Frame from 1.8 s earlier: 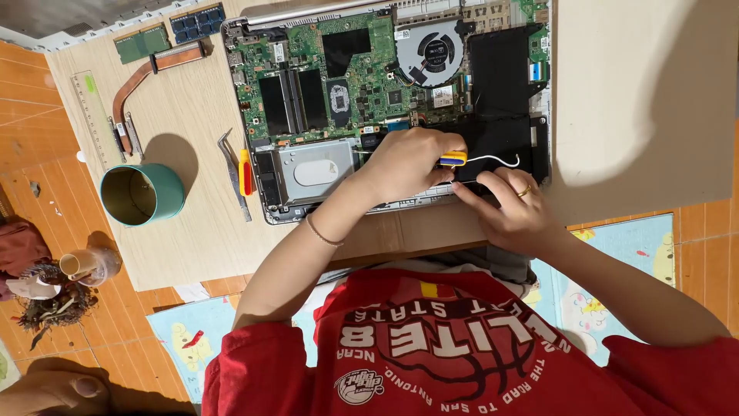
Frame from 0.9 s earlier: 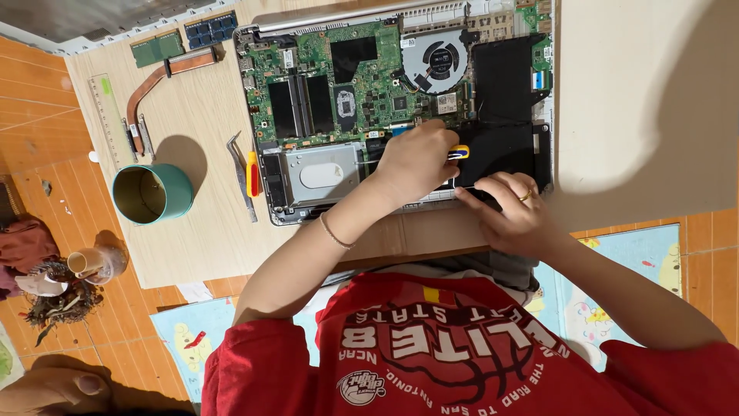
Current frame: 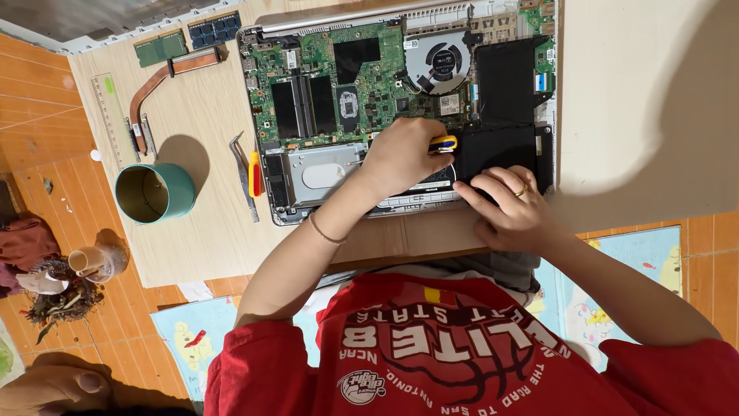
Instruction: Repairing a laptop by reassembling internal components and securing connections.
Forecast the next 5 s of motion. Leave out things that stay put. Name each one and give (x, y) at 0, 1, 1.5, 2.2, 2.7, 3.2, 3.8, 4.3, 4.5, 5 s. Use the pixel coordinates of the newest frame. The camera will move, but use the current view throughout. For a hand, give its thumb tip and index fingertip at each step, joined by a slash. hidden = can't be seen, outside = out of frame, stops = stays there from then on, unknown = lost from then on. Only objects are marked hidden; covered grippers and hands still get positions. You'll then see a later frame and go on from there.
yellow and blue screwdriver: (439, 144) (442, 139) (447, 140) (444, 132) (448, 129) (445, 130) (447, 129) (449, 169) (460, 227) (466, 204)
thin white antenna cable: (454, 169) (452, 160) (453, 164) (454, 153) (451, 156) (452, 151) (455, 152) (459, 141) stops
left hand: (449, 162)/(442, 144) (446, 152)/(442, 138) (446, 152)/(443, 141) (449, 140)/(445, 127) (450, 143)/(445, 126) (451, 142)/(445, 125) (453, 141)/(448, 124) (433, 168)/(447, 144) (451, 211)/(467, 192) (452, 199)/(459, 190)
right hand: (480, 216)/(459, 187) (468, 215)/(461, 190) (465, 213)/(460, 189) (468, 199)/(459, 189) (465, 197)/(461, 188) (487, 201)/(482, 182) (501, 214)/(498, 193) stops

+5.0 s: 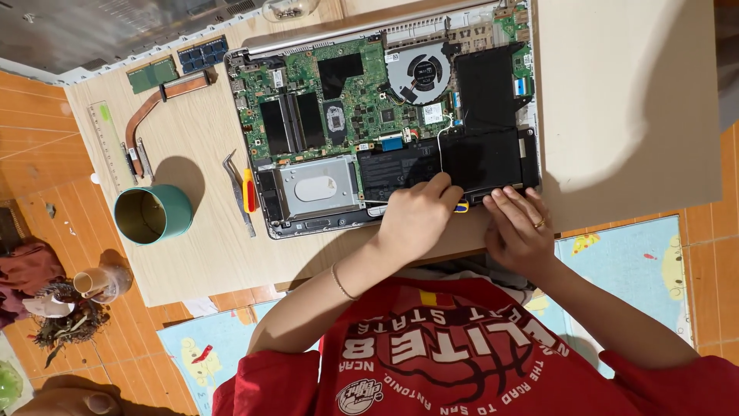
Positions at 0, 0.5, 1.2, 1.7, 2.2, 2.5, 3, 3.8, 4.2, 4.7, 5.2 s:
yellow and blue screwdriver: (457, 208) (466, 206) (462, 207) (441, 247) (452, 260) (457, 258) (440, 222) (424, 175) (384, 127) (357, 132) (357, 132)
left hand: (443, 204)/(449, 195) (443, 204)/(443, 200) (442, 206)/(447, 195) (428, 228)/(443, 206) (432, 252)/(454, 209) (435, 249)/(454, 205) (422, 211)/(441, 175) (414, 176)/(432, 145) (411, 141)/(409, 104) (435, 161)/(442, 131) (436, 159)/(440, 131)
right hand: (499, 218)/(488, 198) (497, 220)/(487, 200) (500, 219)/(493, 196) (493, 219)/(480, 192) (491, 216)/(482, 190) (488, 212)/(483, 190) (461, 194)/(496, 189) (461, 187)/(447, 156) (465, 173)/(447, 160) (468, 174)/(453, 165) (463, 129)/(463, 120)

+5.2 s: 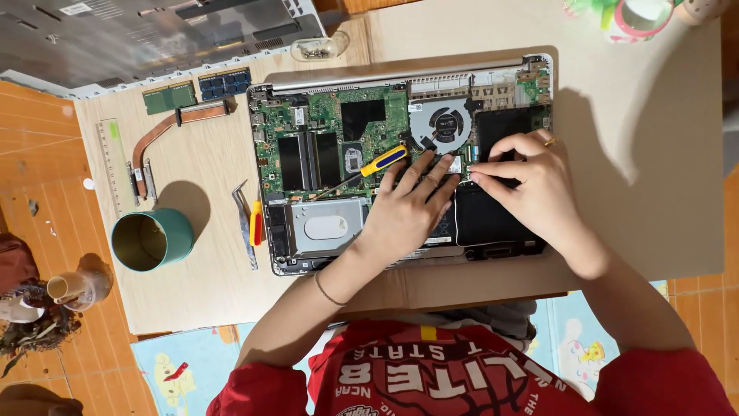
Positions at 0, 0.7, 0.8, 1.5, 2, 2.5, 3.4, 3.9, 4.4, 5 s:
left hand: (446, 203)/(453, 176) (445, 204)/(453, 177) (445, 204)/(454, 177) (446, 205)/(452, 178) (445, 205)/(452, 176) (450, 216)/(454, 185) (441, 216)/(443, 192) (442, 214)/(441, 186) (439, 216)/(451, 197) (438, 216)/(453, 194)
right hand: (474, 177)/(476, 169) (473, 175)/(478, 165) (474, 175)/(478, 165) (470, 176)/(475, 171) (471, 176)/(472, 169) (475, 171)/(478, 163) (501, 174)/(503, 168) (466, 203)/(463, 185) (470, 198)/(464, 180) (470, 204)/(460, 188)

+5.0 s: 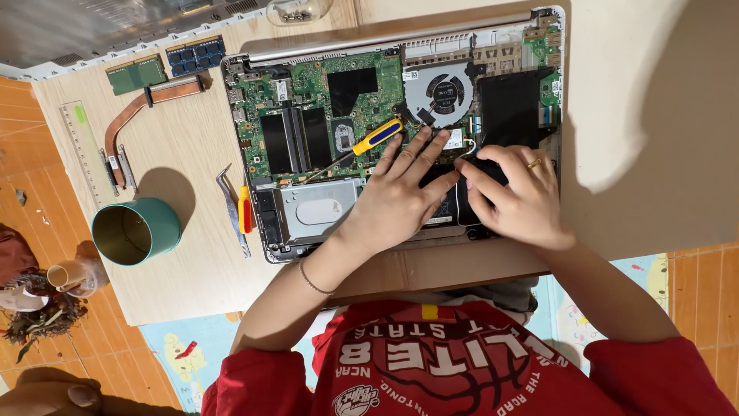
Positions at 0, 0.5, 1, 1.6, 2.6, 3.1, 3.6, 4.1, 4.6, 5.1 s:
left hand: (438, 196)/(454, 172) (438, 198)/(454, 175) (444, 198)/(445, 169) (446, 226)/(439, 159) (448, 229)/(457, 171) (448, 226)/(455, 172) (447, 224)/(452, 168) (447, 224)/(450, 170) (453, 225)/(448, 176) (454, 223)/(447, 175)
right hand: (473, 182)/(462, 165) (486, 169)/(481, 154) (489, 167)/(495, 160) (466, 190)/(468, 161) (473, 194)/(469, 175) (482, 181)/(461, 164) (475, 179)/(453, 160) (480, 175)/(462, 154) (491, 162)/(486, 146) (470, 147)/(474, 138)

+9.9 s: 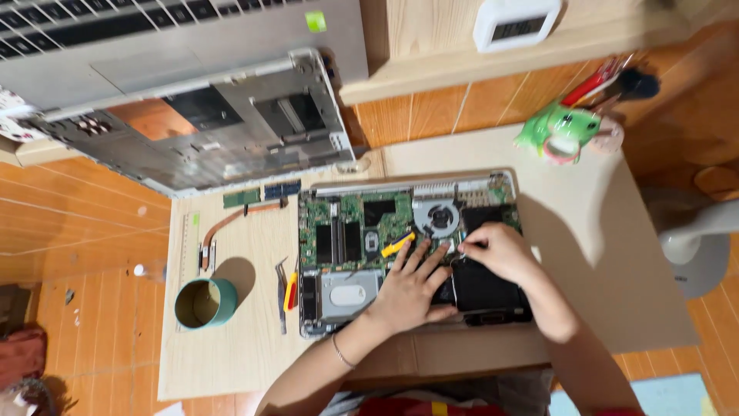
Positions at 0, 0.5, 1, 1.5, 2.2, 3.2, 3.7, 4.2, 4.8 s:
thin white antenna cable: (453, 263) (455, 238) stops
left hand: (453, 313)/(446, 272) (456, 285)/(448, 243) stops
right hand: (462, 249)/(468, 244) (468, 225)/(472, 221) (465, 228)/(471, 225) (462, 228)/(472, 225) (463, 229)/(471, 224) (461, 229)/(474, 223) (464, 226)/(470, 217) (467, 229)/(473, 221) (468, 230)/(471, 222)

